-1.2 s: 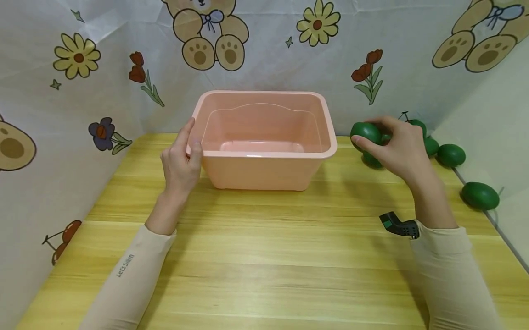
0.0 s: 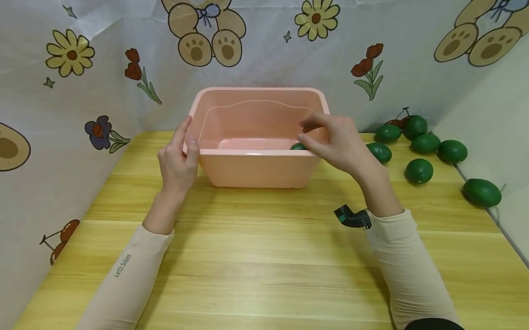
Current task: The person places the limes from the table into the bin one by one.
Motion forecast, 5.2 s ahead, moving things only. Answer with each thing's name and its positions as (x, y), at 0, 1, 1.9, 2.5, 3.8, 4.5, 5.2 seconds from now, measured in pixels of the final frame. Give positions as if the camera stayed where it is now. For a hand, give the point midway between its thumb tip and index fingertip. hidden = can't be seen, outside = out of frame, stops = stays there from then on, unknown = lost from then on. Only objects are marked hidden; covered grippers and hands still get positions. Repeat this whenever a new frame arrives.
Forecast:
green lime: (419, 171) (419, 171) (419, 171) (423, 169) (351, 113) (283, 115) (230, 127)
right hand: (303, 133) (403, 129) (416, 158) (421, 166) (349, 106) (275, 112) (225, 127)

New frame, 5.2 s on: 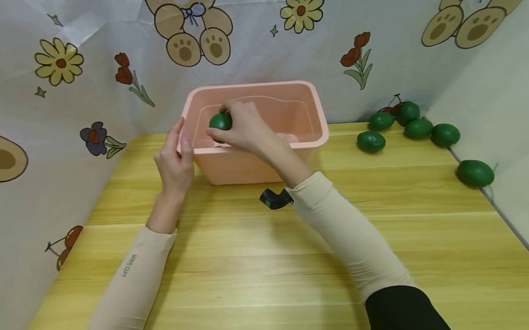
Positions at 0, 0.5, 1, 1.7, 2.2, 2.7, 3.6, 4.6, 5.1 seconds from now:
green lime: (221, 125) (225, 146) stops
green lime: (475, 172) (475, 172) (475, 172) (475, 172) (475, 172) (475, 172) (476, 170) (428, 134) (384, 110)
right hand: (217, 125) (215, 121) (264, 104) (351, 103) (393, 120) (465, 142) (482, 165) (432, 130) (385, 106)

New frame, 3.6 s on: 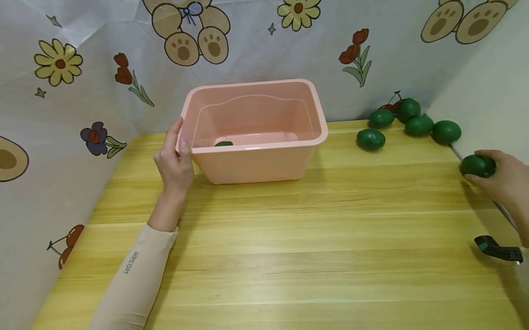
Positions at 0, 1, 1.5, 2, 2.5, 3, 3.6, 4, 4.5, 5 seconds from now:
green lime: (477, 167) (426, 131) (380, 107) (327, 100) (269, 109) (227, 118) (219, 143) stops
right hand: (484, 162) (432, 127) (383, 103) (328, 98) (268, 110) (226, 120) (230, 123) (273, 104) (337, 96) (361, 111)

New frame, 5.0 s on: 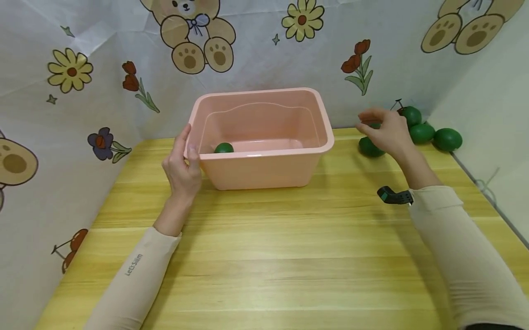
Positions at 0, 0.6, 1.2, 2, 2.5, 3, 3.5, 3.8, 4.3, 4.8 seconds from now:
green lime: (371, 147) (371, 146) (372, 144) (356, 119) (323, 104) (279, 112) (238, 130) (247, 142) stops
right hand: (363, 118) (373, 138) (374, 140) (357, 115) (322, 100) (278, 112) (237, 132) (242, 131) (290, 117) (338, 106)

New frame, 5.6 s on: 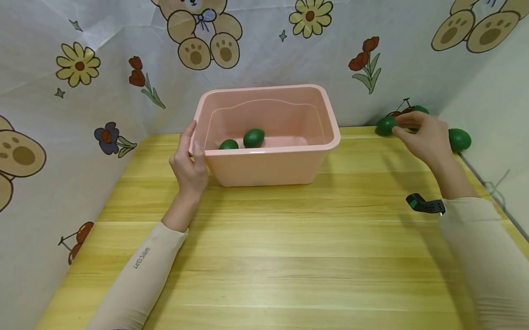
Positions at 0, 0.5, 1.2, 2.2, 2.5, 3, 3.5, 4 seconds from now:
green lime: (458, 139) (458, 139) (457, 138) (455, 142) (456, 130) (426, 113) (371, 105) (328, 105)
right hand: (401, 121) (441, 125) (471, 131) (474, 140) (474, 127) (442, 107) (385, 104) (344, 105)

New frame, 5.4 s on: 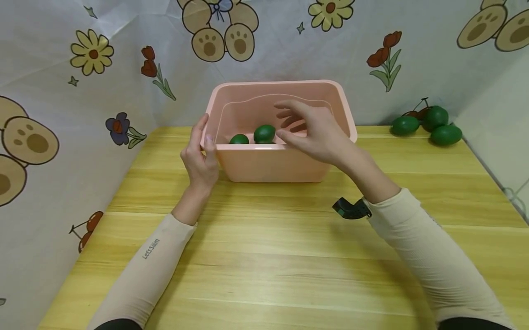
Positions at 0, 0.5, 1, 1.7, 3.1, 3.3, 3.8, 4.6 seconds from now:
green lime: (446, 135) (446, 135) (446, 135) (446, 135) (450, 134) (450, 133) (452, 132) (441, 106)
right hand: (279, 121) (308, 113) (369, 101) (413, 111) (461, 122) (458, 124) (455, 127) (441, 101)

